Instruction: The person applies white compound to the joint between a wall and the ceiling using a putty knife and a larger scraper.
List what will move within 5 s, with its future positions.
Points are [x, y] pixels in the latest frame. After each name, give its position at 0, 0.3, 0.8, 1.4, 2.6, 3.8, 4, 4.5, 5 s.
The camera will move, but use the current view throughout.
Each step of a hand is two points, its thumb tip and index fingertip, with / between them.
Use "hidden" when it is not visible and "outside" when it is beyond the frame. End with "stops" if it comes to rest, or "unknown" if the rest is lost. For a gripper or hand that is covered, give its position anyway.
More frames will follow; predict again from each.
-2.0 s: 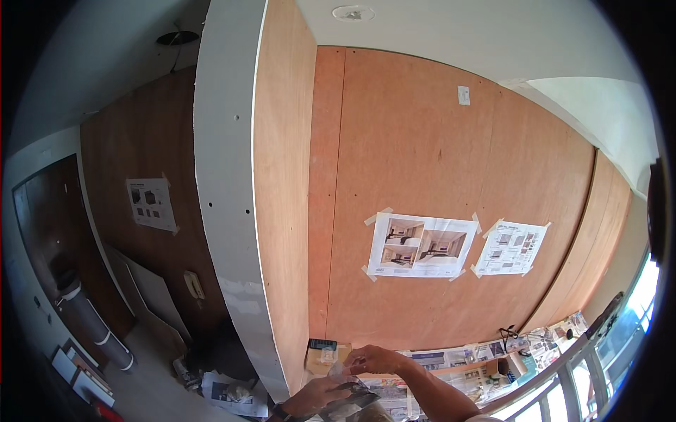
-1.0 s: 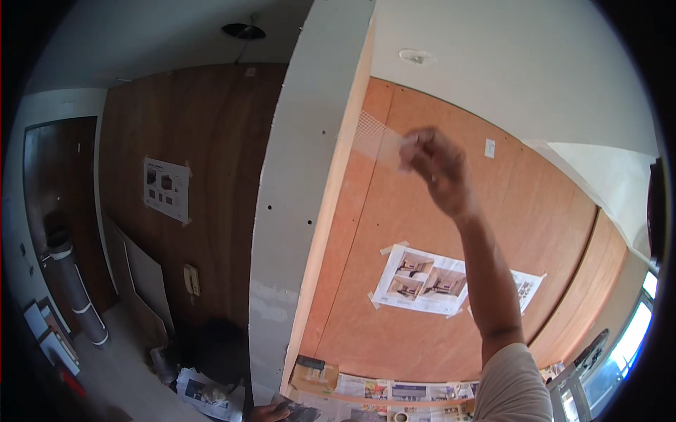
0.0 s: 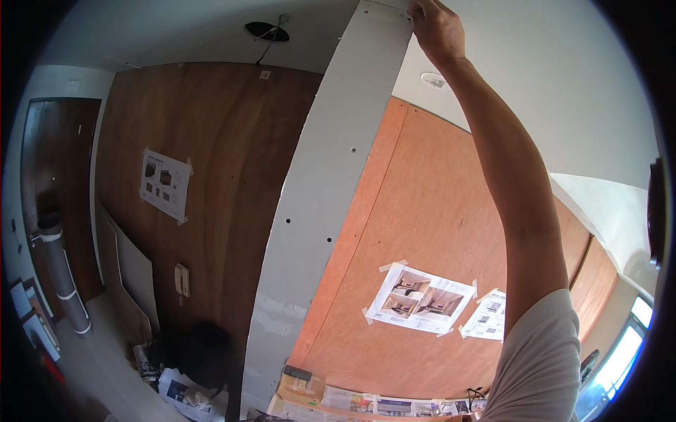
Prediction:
white mesh joint tape strip: [387, 11] [385, 10] [382, 10] [382, 12] [390, 13] [377, 10] [372, 11] stops
large metal scraper with white compound: [268, 418] hidden hidden hidden hidden outside outside outside outside
right hand: [416, 5]/[419, 4] [413, 3]/[415, 3] [408, 11]/[403, 6] [407, 11]/[405, 6] [376, 61]/[382, 37] [364, 31]/[375, 11] [360, 32]/[374, 12] [358, 27]/[368, 8] [367, 27]/[367, 6]

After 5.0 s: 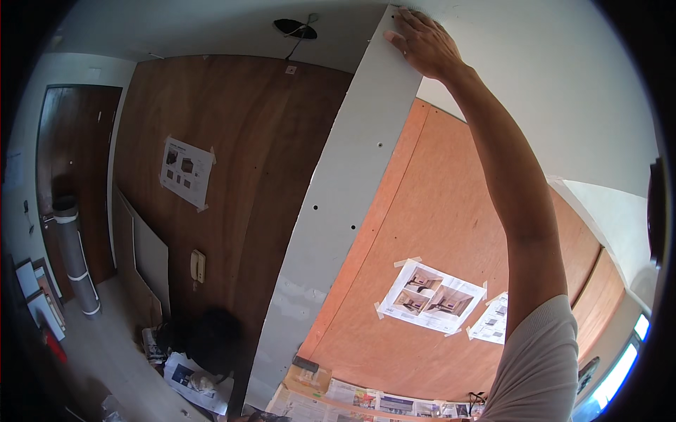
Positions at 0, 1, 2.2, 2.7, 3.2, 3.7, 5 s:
white mesh joint tape strip: [398, 15] [415, 18] hidden hidden hidden hidden hidden
large metal scraper with white compound: [270, 418] [266, 410] [269, 421] [274, 401] [286, 396] [287, 402] [275, 386]
putty knife with stained handle: hidden hidden hidden [296, 384] outside outside [342, 392]
left hand: [254, 419]/outside [256, 411]/[262, 414] [259, 415]/[261, 412] [252, 391]/[259, 380] [258, 394]/[269, 383] [263, 403]/[273, 395] [268, 396]/[261, 374]
right hand: [395, 30]/[395, 10] [437, 14]/[433, 6] [458, 106]/[452, 89] [353, 407]/[343, 403] outside/[310, 420] outside/[301, 415] [374, 409]/[359, 396]

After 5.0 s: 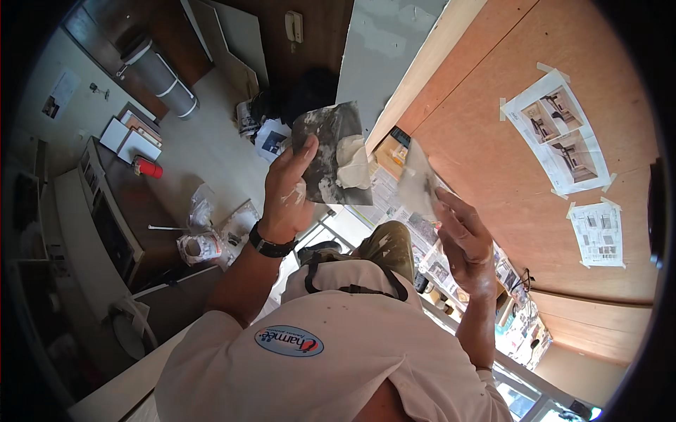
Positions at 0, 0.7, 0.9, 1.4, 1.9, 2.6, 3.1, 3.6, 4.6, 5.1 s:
large metal scraper with white compound: [334, 154] [329, 127] [318, 120] [368, 169] [336, 164] [298, 176] [288, 180] [293, 176] [306, 162] [296, 178]
putty knife with stained handle: [418, 188] [414, 179] [449, 179] [419, 191] hidden hidden hidden hidden hidden hidden
left hand: [320, 166]/[318, 134] [308, 121]/[318, 114] [305, 125]/[302, 105] [343, 154]/[365, 143] [309, 156]/[319, 139] [274, 179]/[282, 158] [271, 187]/[273, 164] [266, 179]/[274, 160] [283, 170]/[292, 150] [269, 180]/[277, 160]
right hand: [445, 234]/[436, 205] [455, 219]/[433, 197] [474, 227]/[464, 188] [446, 211]/[426, 203] unknown

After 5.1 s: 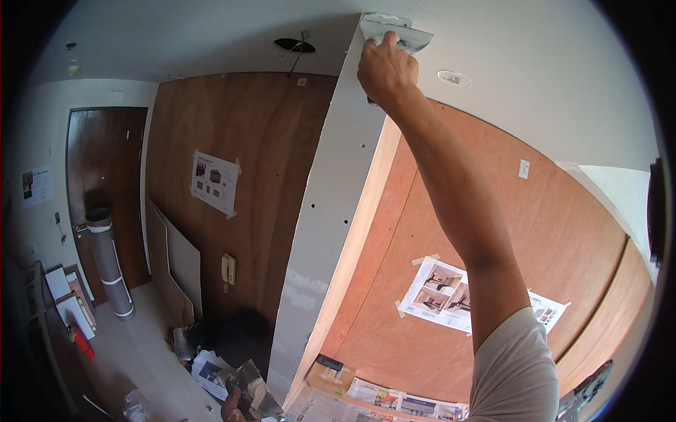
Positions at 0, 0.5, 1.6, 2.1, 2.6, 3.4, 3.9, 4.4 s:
large metal scraper with white compound: [255, 390] [254, 387] [233, 401] [255, 345] [262, 357] [279, 351] [256, 350] [251, 371]
putty knife with stained handle: [397, 39] [396, 28] [410, 50] [316, 326] [326, 340] [321, 356] [410, 75] [409, 35]
left hand: [235, 390]/[238, 378] [241, 392]/[241, 377] [219, 405]/[221, 392] [231, 350]/[242, 334] [236, 352]/[249, 341] [269, 354]/[266, 341] [236, 347]/[244, 336] [239, 377]/[237, 365]
right hand: [374, 61]/[376, 49] [369, 51]/[371, 42] [396, 78]/[390, 61] [360, 353]/[333, 328] [370, 355]/[338, 352] [379, 368]/[347, 373] [422, 128]/[404, 90] [393, 58]/[392, 44]

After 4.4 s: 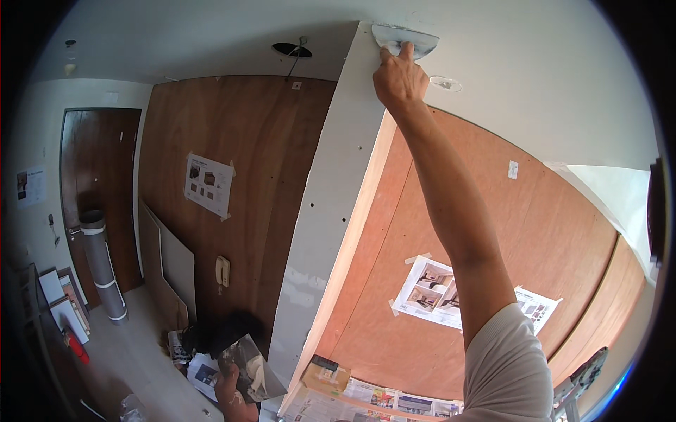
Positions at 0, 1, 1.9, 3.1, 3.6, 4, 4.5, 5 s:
large metal scraper with white compound: [251, 369] [242, 371] [238, 375] [234, 375] [246, 350] [249, 367] [254, 361] [265, 375]
putty knife with stained handle: [405, 43] [408, 50] [390, 37] [338, 131] [278, 354] [308, 344] [314, 396] [335, 345]
left hand: [240, 375]/[238, 363] [230, 375]/[230, 368] [217, 374]/[222, 363] [214, 377]/[217, 363] [235, 355]/[240, 341] [240, 369]/[238, 355] [234, 364]/[240, 352] [241, 373]/[250, 363]
right hand: [389, 65]/[388, 51] [381, 68]/[384, 69] [365, 55]/[369, 52] [366, 170]/[347, 137] [329, 373]/[298, 363] [349, 358]/[322, 355] [335, 397]/[320, 396] [353, 360]/[345, 357]

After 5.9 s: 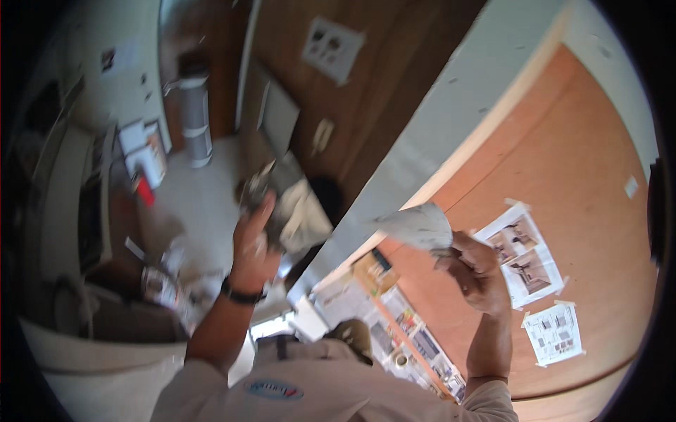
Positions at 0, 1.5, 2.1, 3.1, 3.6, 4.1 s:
large metal scraper with white compound: [287, 205] [232, 198] [194, 241] [192, 253] [200, 253] [206, 246]
putty knife with stained handle: [420, 229] [406, 76] hidden hidden hidden hidden
left hand: [269, 209]/[272, 189] [218, 197]/[220, 185] [187, 250]/[152, 225] [177, 260]/[149, 238] [188, 255]/[153, 227] [194, 251]/[178, 230]
right hand: [446, 263]/[437, 230] [442, 139]/[424, 93] unknown

